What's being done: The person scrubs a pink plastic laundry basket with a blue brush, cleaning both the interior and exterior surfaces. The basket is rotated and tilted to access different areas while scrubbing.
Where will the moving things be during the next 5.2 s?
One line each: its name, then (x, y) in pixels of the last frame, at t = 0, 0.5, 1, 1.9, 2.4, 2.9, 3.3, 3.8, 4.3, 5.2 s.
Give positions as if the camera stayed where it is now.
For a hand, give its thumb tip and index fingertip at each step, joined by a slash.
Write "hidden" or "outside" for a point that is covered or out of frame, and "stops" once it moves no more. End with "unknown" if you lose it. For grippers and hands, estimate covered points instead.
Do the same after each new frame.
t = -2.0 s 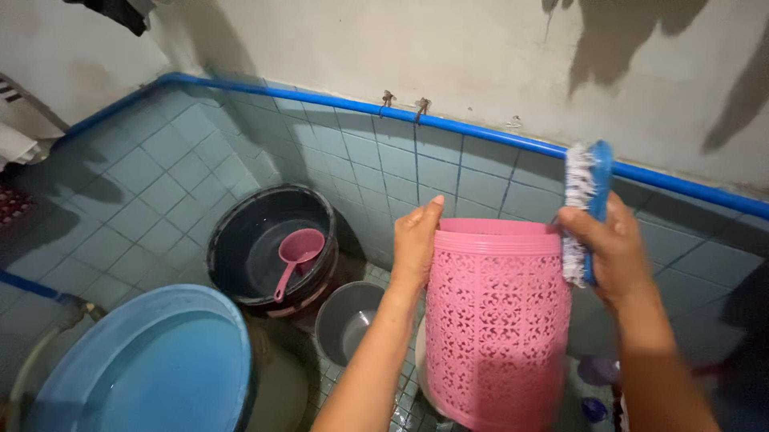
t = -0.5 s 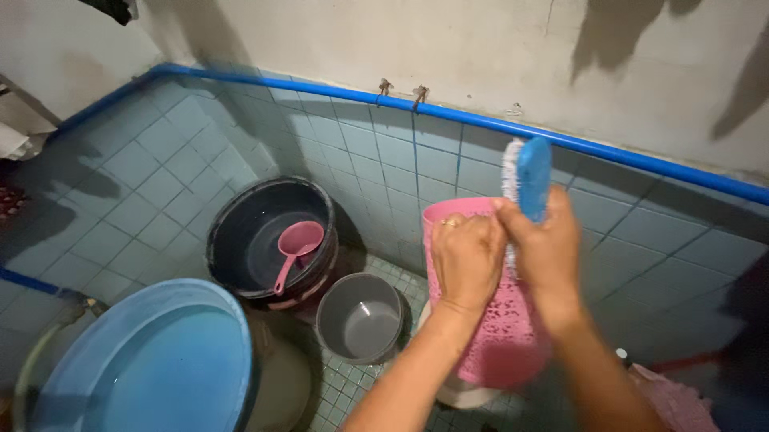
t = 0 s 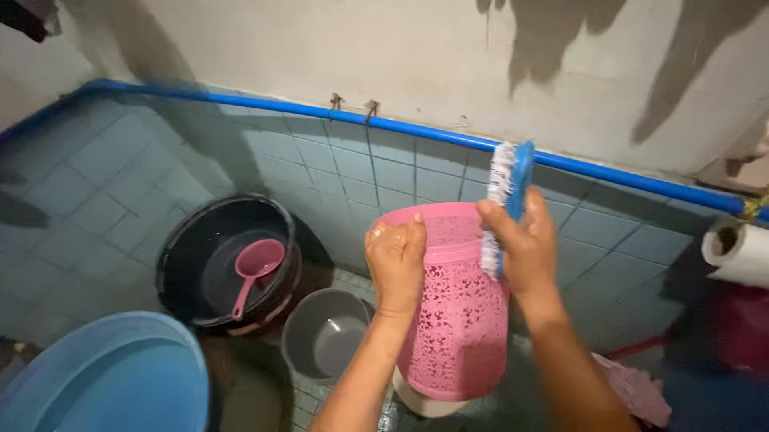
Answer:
pink perforated plastic basket: (452, 302) (459, 310) (444, 311) (447, 317) (439, 312) (442, 314) (443, 311) (462, 304) (443, 275) (439, 278)
blue scrub brush with white bristles: (507, 204) (436, 210) (525, 211) (508, 206) (458, 210) (499, 199) (459, 210) (435, 226) (507, 249) (513, 261)
left hand: (422, 219)/(414, 253) (422, 226)/(425, 239) (377, 211)/(377, 242) (381, 219)/(382, 248) (424, 224)/(422, 256) (386, 216)/(385, 242) (417, 226)/(410, 255) (461, 290)/(454, 267) (419, 260)/(412, 253) (397, 259)/(396, 262)
right hand: (489, 206)/(498, 195) (418, 232)/(445, 224) (501, 215)/(508, 206) (491, 206)/(495, 198) (437, 217)/(454, 213) (476, 199)/(487, 195) (444, 222)/(454, 209) (433, 250)/(452, 230) (494, 261)/(519, 225) (500, 269)/(526, 241)

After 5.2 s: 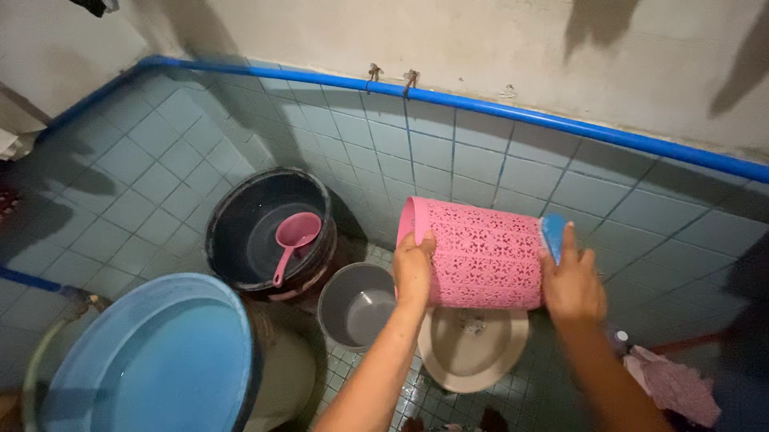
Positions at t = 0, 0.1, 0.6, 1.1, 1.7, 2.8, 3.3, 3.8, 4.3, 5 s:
pink perforated plastic basket: (473, 254) (472, 255) (470, 256) (483, 254) (499, 251) (487, 255) (475, 245) (496, 251) (489, 272) (497, 302)
blue scrub brush with white bristles: (555, 242) (537, 242) (520, 241) (577, 258) (584, 217) (542, 210) (571, 221) (484, 253) (489, 250) (501, 219)
left hand: (432, 233)/(431, 236) (434, 232)/(433, 236) (419, 237)/(419, 242) (402, 239)/(411, 238) (406, 244)/(423, 238) (404, 247)/(424, 242) (396, 245)/(408, 245) (431, 241)/(433, 251) (447, 246)/(441, 257) (463, 254)/(460, 258)
right hand: (540, 250)/(571, 222) (524, 252)/(553, 226) (512, 253)/(538, 223) (572, 249)/(586, 232) (572, 219)/(596, 180) (529, 225)/(554, 172) (563, 241)/(587, 197) (482, 274)/(493, 232) (484, 267)/(500, 222) (481, 222)/(494, 190)

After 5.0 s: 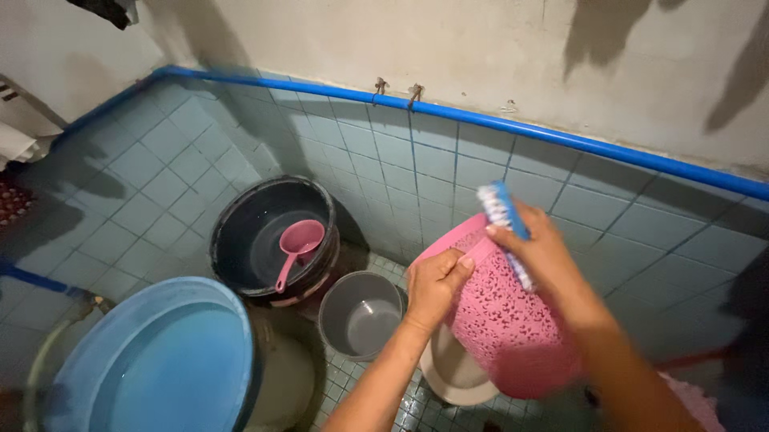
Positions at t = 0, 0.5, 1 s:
pink perforated plastic basket: (502, 310) (503, 327) (476, 293)
blue scrub brush with white bristles: (507, 228) (524, 217) (465, 229)
left hand: (469, 262)/(466, 265) (458, 245)/(454, 257) (475, 278)/(469, 257)
right hand: (487, 230)/(500, 200) (501, 225)/(509, 190) (455, 249)/(468, 206)

